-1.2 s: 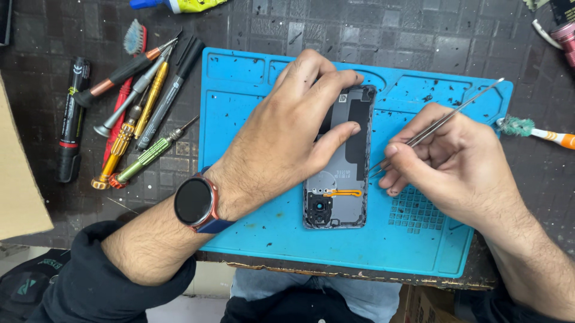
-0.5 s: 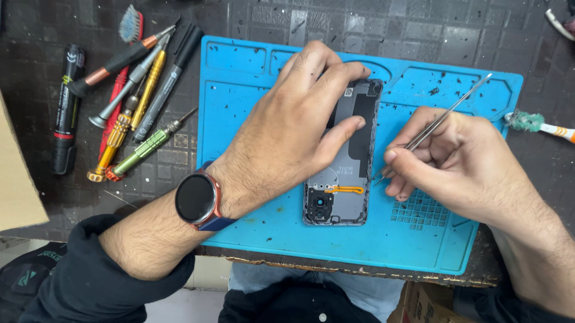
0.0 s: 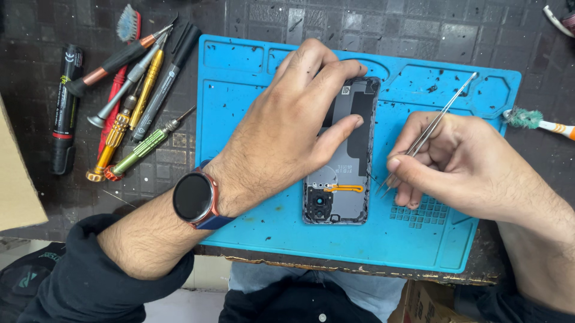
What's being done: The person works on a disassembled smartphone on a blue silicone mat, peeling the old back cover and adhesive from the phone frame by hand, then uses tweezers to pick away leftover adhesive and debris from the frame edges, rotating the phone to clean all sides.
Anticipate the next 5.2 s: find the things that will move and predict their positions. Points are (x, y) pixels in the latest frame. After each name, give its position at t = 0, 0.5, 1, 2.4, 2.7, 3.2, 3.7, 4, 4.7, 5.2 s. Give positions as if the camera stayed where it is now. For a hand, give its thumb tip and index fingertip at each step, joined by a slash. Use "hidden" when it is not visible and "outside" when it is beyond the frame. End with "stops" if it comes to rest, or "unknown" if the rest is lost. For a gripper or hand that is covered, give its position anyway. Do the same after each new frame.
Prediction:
metal tweezers: (428, 133) (441, 115) (445, 121) (450, 110) (453, 107) (464, 97) (478, 91) (458, 102) stops
left hand: (354, 125)/(356, 68) (353, 127)/(351, 68) (354, 125)/(349, 67) (374, 184)/(366, 165) (375, 177)/(363, 151) (378, 159)/(370, 138) (373, 141)/(361, 131) (376, 138)/(357, 132) (300, 10)/outside (350, 100)/(349, 64)
right hand: (395, 165)/(398, 163) (405, 150)/(405, 149) (402, 157)/(403, 153) (403, 142)/(407, 139) (406, 135)/(410, 130) (432, 108)/(424, 110) (429, 111)/(431, 103) (416, 129)/(423, 117) (416, 127)/(420, 117) (419, 126)/(422, 115)

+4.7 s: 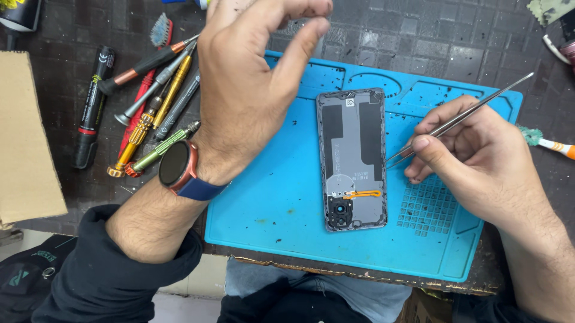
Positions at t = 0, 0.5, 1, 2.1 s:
metal tweezers: (459, 118) (460, 117) (440, 123) (442, 124)
left hand: (323, 28)/(318, 14) (362, 112)/(363, 79) (359, 131)/(373, 87) (360, 144)/(371, 101)
right hand: (421, 140)/(425, 131) (423, 140)/(426, 129) (411, 141)/(413, 134) (408, 149)/(411, 138)

